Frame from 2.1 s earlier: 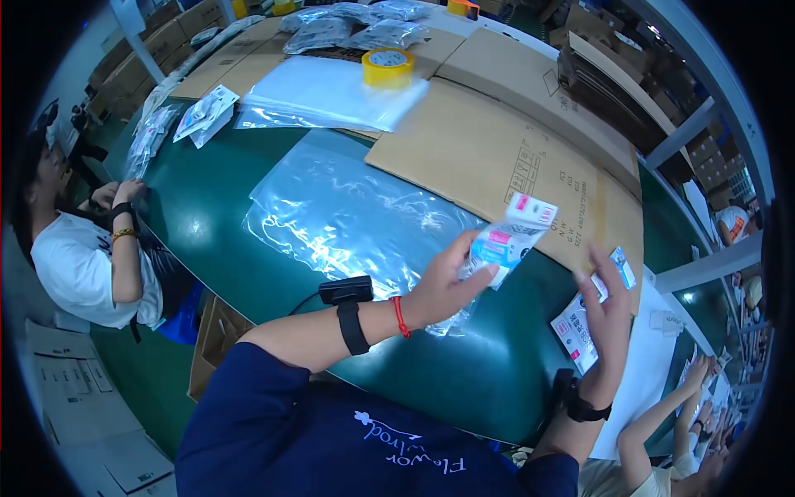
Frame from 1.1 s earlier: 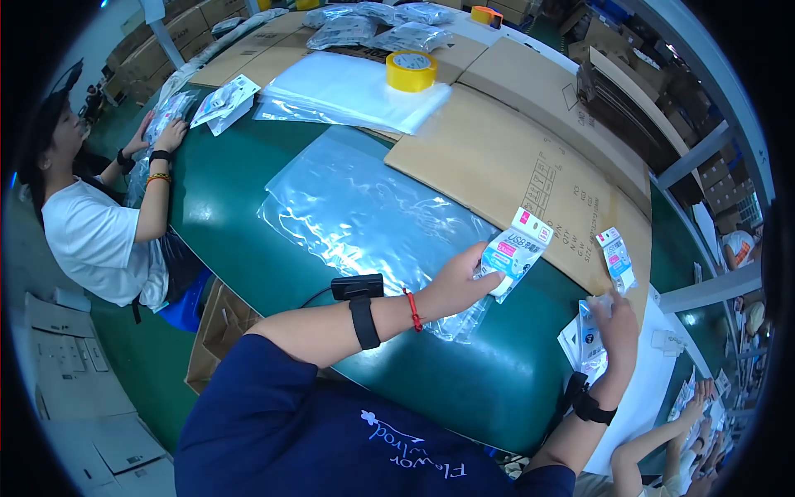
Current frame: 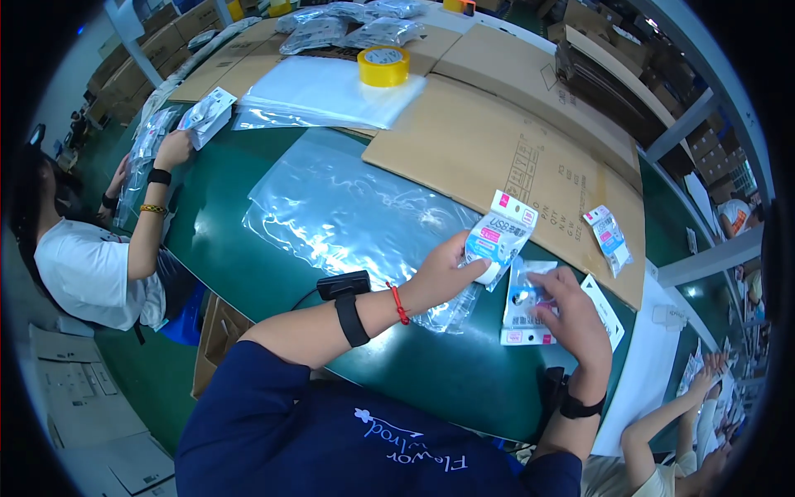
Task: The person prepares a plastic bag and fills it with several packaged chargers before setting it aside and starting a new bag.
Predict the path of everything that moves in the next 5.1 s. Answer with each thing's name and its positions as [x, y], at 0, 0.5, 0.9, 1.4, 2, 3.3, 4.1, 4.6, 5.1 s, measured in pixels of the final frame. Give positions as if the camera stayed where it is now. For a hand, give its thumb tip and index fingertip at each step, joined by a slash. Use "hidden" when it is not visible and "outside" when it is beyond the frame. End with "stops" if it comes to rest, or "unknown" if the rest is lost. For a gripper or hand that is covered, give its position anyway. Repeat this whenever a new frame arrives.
bunch of packaged USB chargers: [498, 239] [493, 235] [482, 223] [493, 246] [495, 261] [464, 263] [457, 266] [464, 266] [470, 261]
packaged USB charger: [530, 302] [545, 297] [535, 290] [534, 231] [569, 242] hidden hidden hidden hidden
packaged USB charger: hidden hidden hidden hidden hidden [606, 249] [549, 199] [534, 190] [538, 216]
left hand: [489, 263]/[495, 243] [484, 255]/[491, 241] [475, 247]/[481, 232] [489, 262]/[496, 239] [485, 266]/[494, 243] [464, 234]/[483, 225] [463, 240]/[455, 220] [465, 239]/[458, 220] [475, 237]/[477, 220]
right hand: [540, 312]/[537, 284] [532, 294]/[533, 255] [532, 286]/[553, 251] [527, 262]/[540, 237] [552, 259]/[543, 247] [508, 305]/[490, 273] [551, 273]/[557, 231] [564, 234]/[551, 201] [546, 257]/[532, 219]

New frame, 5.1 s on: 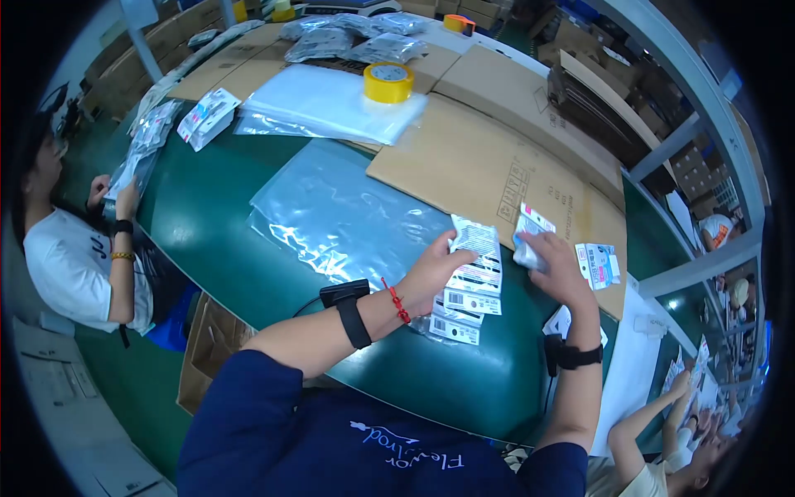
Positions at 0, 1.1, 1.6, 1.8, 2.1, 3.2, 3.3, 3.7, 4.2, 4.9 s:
bunch of packaged USB chargers: [470, 276] [483, 275] [485, 287] [479, 293] [477, 296] [524, 284] [523, 294] [496, 334] [495, 325] [489, 301]
packaged USB charger: [533, 237] [493, 286] [496, 301] [489, 306] [482, 309] [526, 292] [527, 301] [506, 335] [504, 326] [499, 298]
clear plastic bag: [348, 236] [348, 236] [348, 236] [348, 236] [348, 236] [359, 249] [365, 248] [388, 250] [391, 313] [409, 282]
left hand: [476, 255]/[476, 238] [485, 252]/[486, 218] [478, 251]/[475, 214] [472, 243]/[477, 213] [485, 253]/[484, 227] [448, 277]/[440, 275] [448, 275]/[444, 273] [464, 298]/[463, 295] [472, 317]/[479, 312] [479, 322]/[485, 318]
right hand: [536, 273]/[525, 239] [496, 314]/[521, 265] [500, 292]/[498, 264] [491, 294]/[486, 269] [488, 295]/[485, 271] [538, 273]/[530, 258] [532, 281]/[528, 264] [493, 320]/[487, 305] [489, 315]/[481, 296] [497, 289]/[494, 265]

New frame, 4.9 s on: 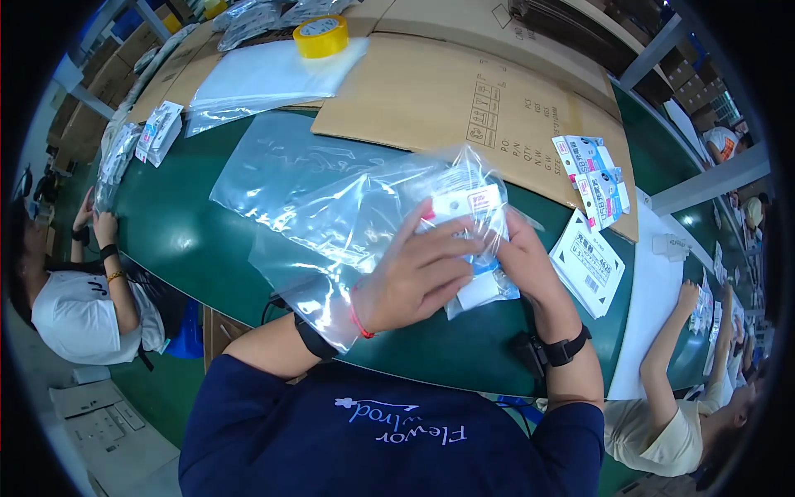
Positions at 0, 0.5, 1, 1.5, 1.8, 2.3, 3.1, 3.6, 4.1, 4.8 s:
bunch of packaged USB chargers: [472, 246] [432, 254] [508, 200] [492, 203] [426, 224] [378, 200] [347, 208] [351, 213] [358, 197] [349, 196]
packaged USB charger: [472, 246] [491, 223] [509, 200] [492, 199] [427, 226] [384, 199] [353, 207] [357, 212] [364, 196] [353, 196]
clear plastic bag: [373, 242] [370, 257] [442, 156] [462, 209] [452, 260] [431, 257] [411, 252] [406, 260] [411, 253] [413, 253]
left hand: [460, 274]/[464, 269] [473, 294]/[478, 288] [452, 268]/[446, 229] [481, 338]/[481, 334] [489, 399]/[471, 391] [494, 418]/[482, 407] [479, 321]/[494, 305] [475, 310]/[491, 293] [477, 332]/[492, 315] [436, 245]/[428, 198]
right hand: [477, 231]/[472, 203] [448, 262]/[447, 230] [522, 190]/[511, 177] [510, 189]/[494, 178] [461, 196]/[445, 191] [416, 201]/[408, 185] [402, 209]/[393, 229] [408, 209]/[409, 224] [411, 201]/[405, 207] [444, 232]/[443, 202]

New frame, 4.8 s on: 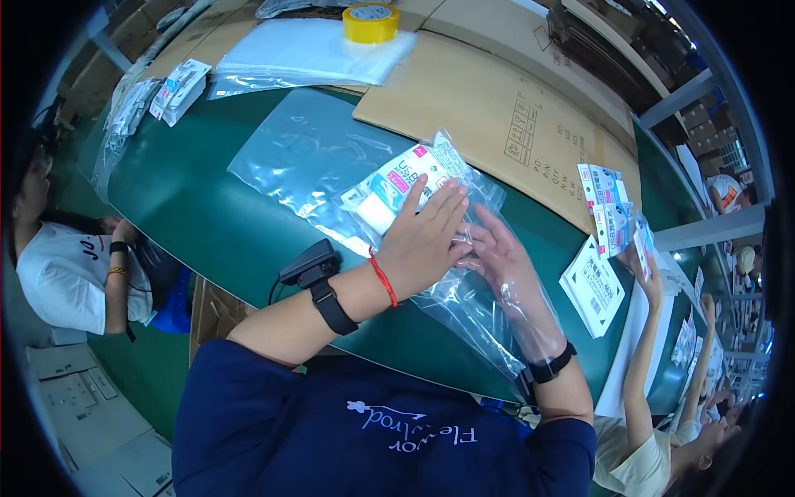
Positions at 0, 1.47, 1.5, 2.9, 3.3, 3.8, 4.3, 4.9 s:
packaged USB charger: [614, 229] [441, 149] [434, 148] [480, 208] [502, 258] [500, 272] [503, 273] [550, 240]
packaged USB charger: [602, 186] [602, 186] [602, 186] [546, 176] [533, 230] [526, 241] [530, 237] hidden
left hand: [466, 250]/[465, 203] [449, 212]/[444, 168] [443, 206]/[441, 170] [458, 208]/[466, 188] [485, 258]/[490, 233] [487, 268]/[494, 241] [494, 268]/[497, 246] [516, 250]/[517, 225]
right hand: [477, 239]/[475, 208] [520, 251]/[526, 190] [529, 234]/[535, 177] [563, 184]/[562, 154] [547, 272]/[548, 213] [528, 270]/[546, 219] [528, 270]/[548, 222] [560, 257]/[560, 233]

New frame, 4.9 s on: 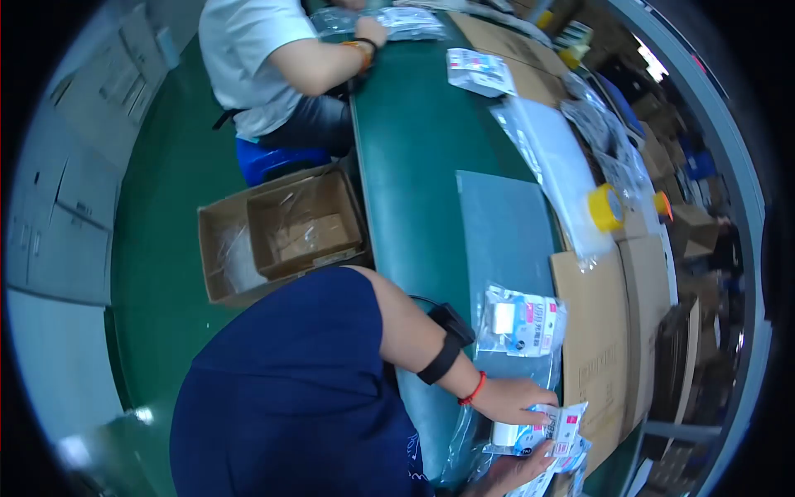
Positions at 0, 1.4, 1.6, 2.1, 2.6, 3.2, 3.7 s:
packaged USB charger: [540, 431] [596, 427] [608, 434] [626, 438] [627, 444] [527, 461] [517, 454]
left hand: [546, 420]/[554, 408] [608, 387]/[612, 366] [620, 387]/[623, 365] [617, 383]/[622, 357] [603, 374]/[599, 363] [613, 298]/[633, 265] [644, 296]/[674, 297]
right hand: [544, 445]/[553, 432] [603, 439]/[622, 426] [603, 440]/[626, 423] [609, 444]/[641, 424] [632, 455]/[640, 441] [549, 459]/[554, 444] [536, 454]/[544, 429]

